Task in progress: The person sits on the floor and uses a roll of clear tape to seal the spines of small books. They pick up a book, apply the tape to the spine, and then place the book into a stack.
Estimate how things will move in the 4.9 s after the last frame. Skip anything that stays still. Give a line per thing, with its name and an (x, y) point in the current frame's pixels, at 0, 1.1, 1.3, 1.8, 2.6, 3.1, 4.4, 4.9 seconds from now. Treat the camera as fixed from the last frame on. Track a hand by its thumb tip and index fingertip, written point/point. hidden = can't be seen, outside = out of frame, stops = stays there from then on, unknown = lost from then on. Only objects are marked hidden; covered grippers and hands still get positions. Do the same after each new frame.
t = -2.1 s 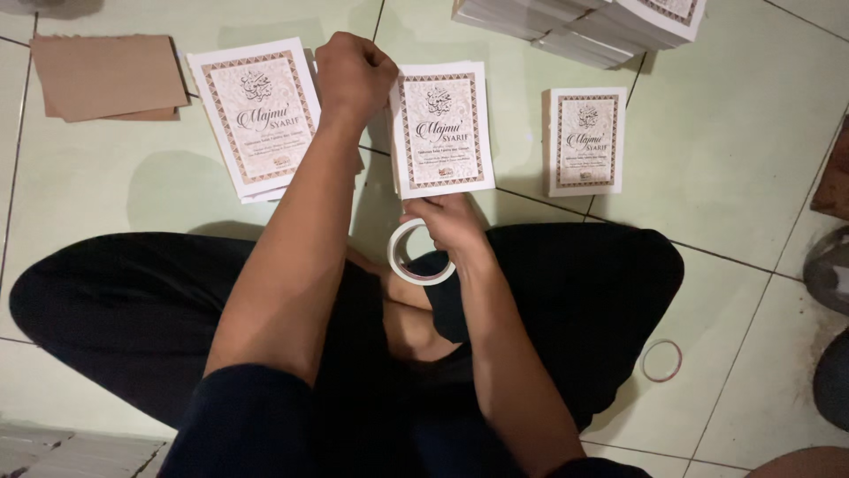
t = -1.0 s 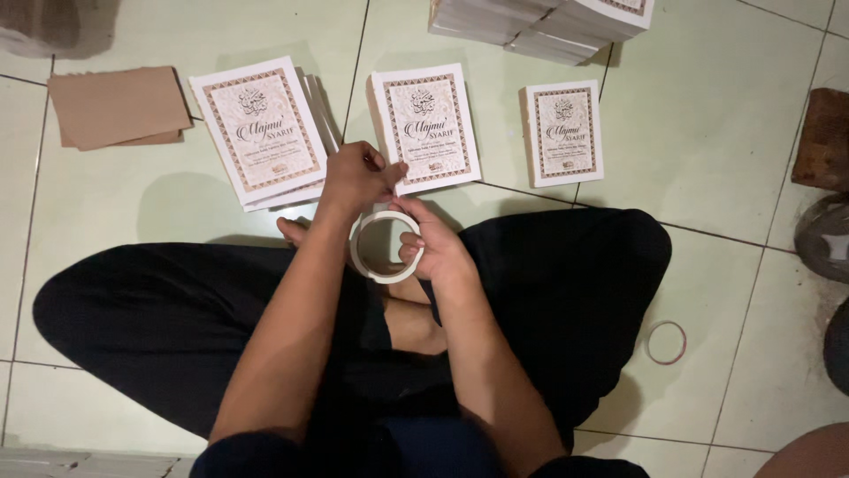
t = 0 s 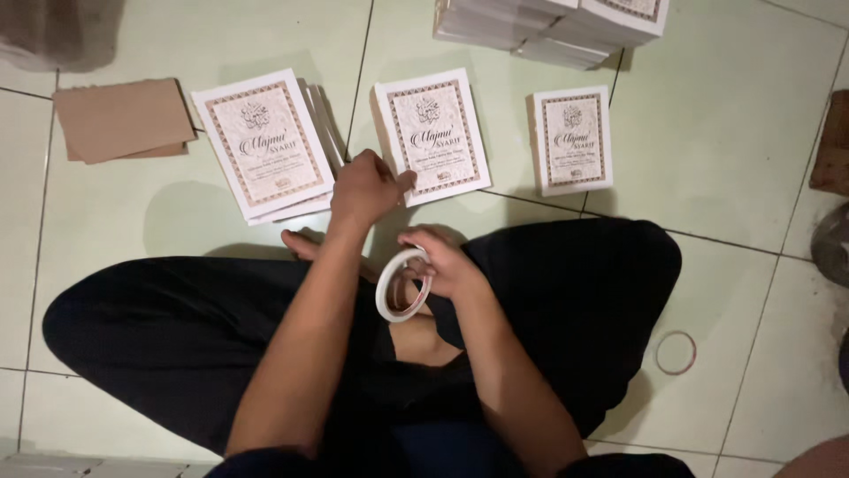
white tape roll: (403, 284) (460, 272) (460, 265) (455, 262) (449, 251) (463, 238) (430, 241) (424, 248)
Majmu Syarif book: (432, 137) (439, 138) (444, 138) (375, 127) (251, 150) stops
left hand: (413, 174)/(387, 178) (420, 173)/(393, 151) (439, 158)/(402, 139) (342, 136)/(332, 119) (309, 198)/(269, 158) (407, 207)/(382, 177) (424, 224)/(428, 207) (409, 217)/(415, 212)
right hand: (401, 236)/(402, 243) (479, 231)/(474, 235) (480, 228)/(479, 232) (483, 224)/(478, 229) (477, 219)/(472, 221) (502, 219)/(491, 198) (428, 231)/(429, 206) (417, 228)/(417, 206)

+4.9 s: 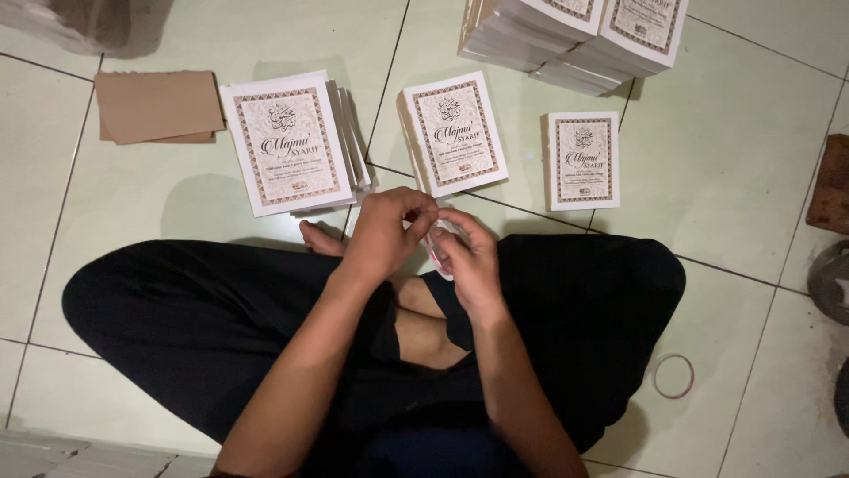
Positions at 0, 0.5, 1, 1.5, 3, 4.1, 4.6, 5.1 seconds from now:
white tape roll: (442, 247) (433, 237) (433, 239) (425, 243) (422, 244) (426, 242) (421, 241) (415, 238)
left hand: (430, 215)/(437, 211) (430, 189)/(432, 193) (397, 84)/(402, 90) (397, 91)/(404, 96) (392, 90)/(404, 92) (442, 185)/(416, 99) (440, 193)/(431, 139) (437, 194)/(432, 141)
right hand: (437, 227)/(438, 206) (432, 225)/(450, 185) (440, 212)/(440, 214) (436, 214)/(435, 220) (434, 208)/(431, 206) (439, 210)/(435, 213) (438, 206)/(435, 209) (430, 199)/(429, 204)

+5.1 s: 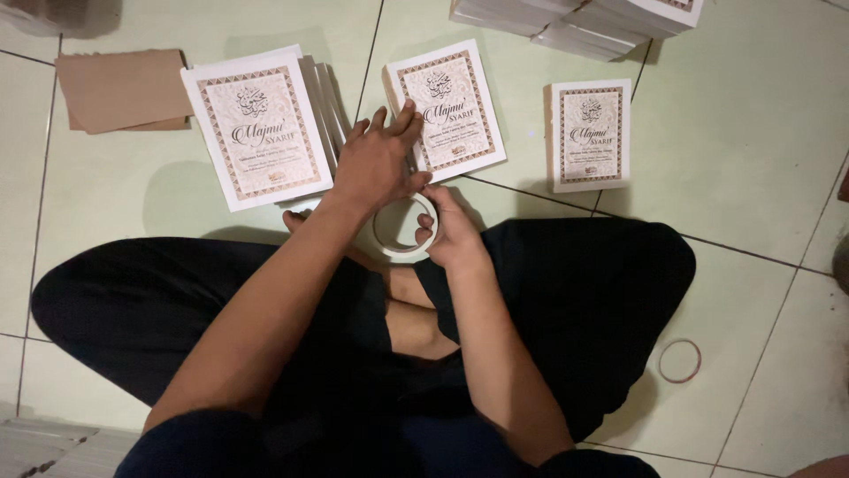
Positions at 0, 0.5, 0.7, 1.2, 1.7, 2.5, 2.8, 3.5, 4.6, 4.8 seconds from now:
white tape roll: (405, 227) (403, 231) (409, 233) (378, 246) (464, 248) (490, 228) (489, 227) (489, 227) (434, 228) (437, 225)
Majmu Syarif book: (447, 112) (447, 112) (447, 112) (447, 112) (447, 112) (445, 109) (447, 110) (263, 112) (253, 121) (253, 121)
left hand: (425, 181)/(419, 121) (428, 179)/(420, 120) (427, 180)/(419, 121) (426, 179)/(416, 116) (418, 147)/(390, 113) (428, 171)/(406, 154) (430, 164)/(419, 156) (231, 191)/(235, 161) (423, 217)/(431, 208) (425, 215)/(429, 207)
right hand: (419, 185)/(419, 190) (421, 192)/(422, 198) (422, 194)/(423, 200) (390, 206)/(397, 220) (482, 222)/(478, 214) (517, 207)/(510, 200) (518, 205)/(514, 201) (521, 202)/(513, 205) (425, 226)/(422, 210) (430, 228)/(429, 208)

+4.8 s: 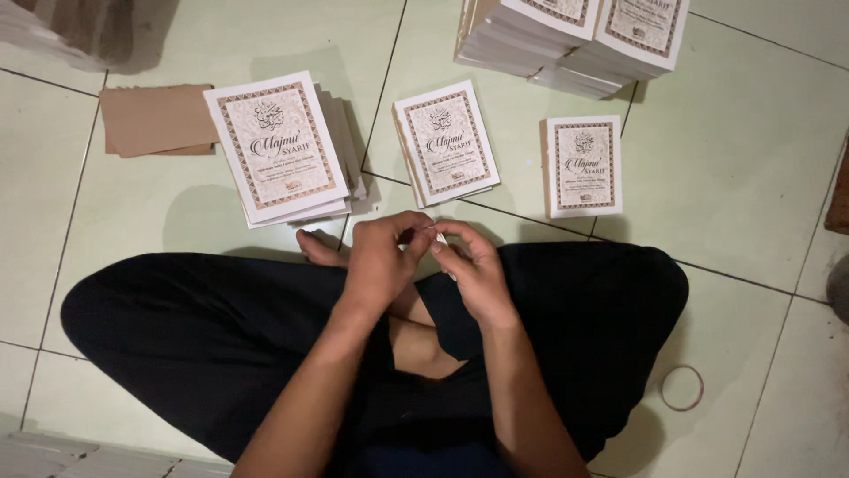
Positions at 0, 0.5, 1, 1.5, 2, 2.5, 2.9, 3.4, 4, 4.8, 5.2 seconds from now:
white tape roll: (440, 243) (442, 242) (445, 248) (435, 252) (433, 253) (423, 254) (421, 255) (419, 255) stops
left hand: (430, 232)/(434, 225) (437, 237)/(429, 214) (433, 235)/(440, 227) (417, 122)/(421, 119) (404, 105)/(405, 104) (398, 107)/(402, 100) (397, 109)/(400, 100) (396, 108)/(399, 102) (384, 112)/(398, 111) (419, 178)/(423, 169) (422, 197)/(418, 168)
right hand: (434, 246)/(434, 227) (436, 259)/(434, 220) (437, 258)/(450, 229) (440, 231)/(437, 230) (442, 224)/(441, 228) (435, 224)/(435, 228) (435, 224)/(437, 229) (433, 224)/(434, 228) (433, 224)/(434, 230) (432, 223)/(432, 225) (435, 223)/(452, 211)

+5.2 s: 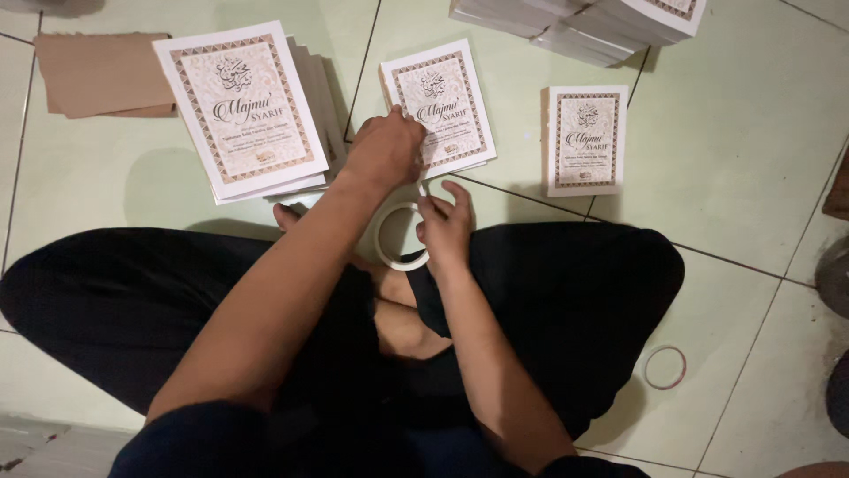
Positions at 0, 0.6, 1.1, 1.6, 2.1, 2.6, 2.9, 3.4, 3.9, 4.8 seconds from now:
white tape roll: (403, 236) (400, 231) (396, 236) (419, 258) (475, 241) (478, 239) (478, 242) (477, 242) (474, 240) (482, 243)
Majmu Syarif book: (439, 109) (439, 109) (439, 109) (439, 109) (437, 107) (452, 103) (453, 104) (460, 105) (463, 108) (286, 90)
left hand: (410, 167)/(407, 136) (409, 169)/(411, 148) (412, 178)/(416, 145) (409, 149)/(411, 128) (446, 166)/(398, 146) (444, 148)/(412, 128) (446, 150)/(417, 132) (466, 150)/(407, 125) (436, 141)/(425, 129) (243, 161)/(236, 99)
right hand: (423, 197)/(443, 184) (419, 188)/(419, 192) (412, 192)/(416, 201) (446, 212)/(437, 213) (518, 211)/(510, 206) (520, 211)/(510, 204) (520, 211)/(510, 206) (523, 210)/(513, 204) (523, 207)/(511, 201) (551, 218)/(528, 212)

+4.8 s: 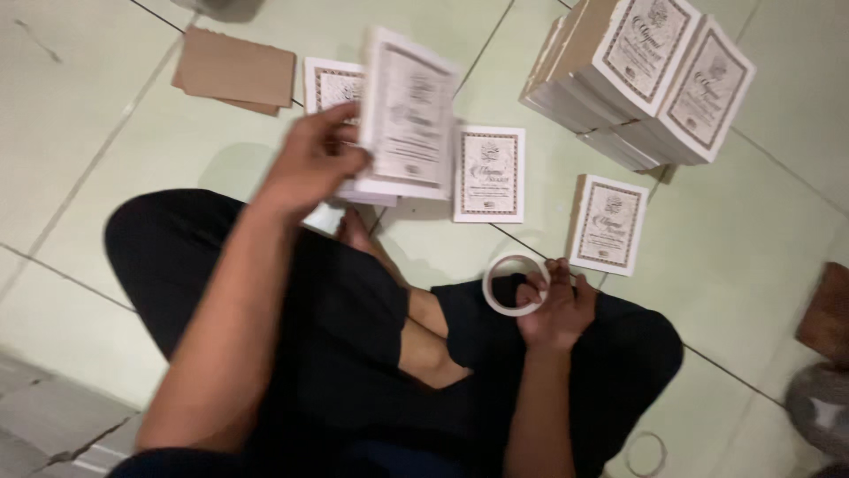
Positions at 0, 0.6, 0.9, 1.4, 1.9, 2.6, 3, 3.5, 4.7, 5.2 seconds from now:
white tape roll: (516, 284) (510, 281) (492, 275) (476, 261) (473, 258) (477, 268) (485, 266) (487, 267) (484, 271) (456, 261)
Majmu Syarif book: (409, 117) (357, 123) stops
left hand: (368, 159)/(374, 113) (325, 154)/(301, 126) (455, 228)/(460, 196) (478, 223)/(486, 228) (480, 211)/(483, 182) (483, 256)/(488, 224) (481, 253)/(493, 224) (484, 252)/(477, 203) (486, 235)/(486, 228) (472, 191)/(474, 188)
right hand: (581, 275)/(563, 266) (552, 265)/(553, 259) (508, 254)/(510, 245) (474, 240)/(482, 216) (479, 239)/(486, 212) (468, 268)/(480, 228) (475, 264)/(484, 247) (489, 251)/(486, 259) (489, 252)/(486, 254) (471, 224)/(478, 218)

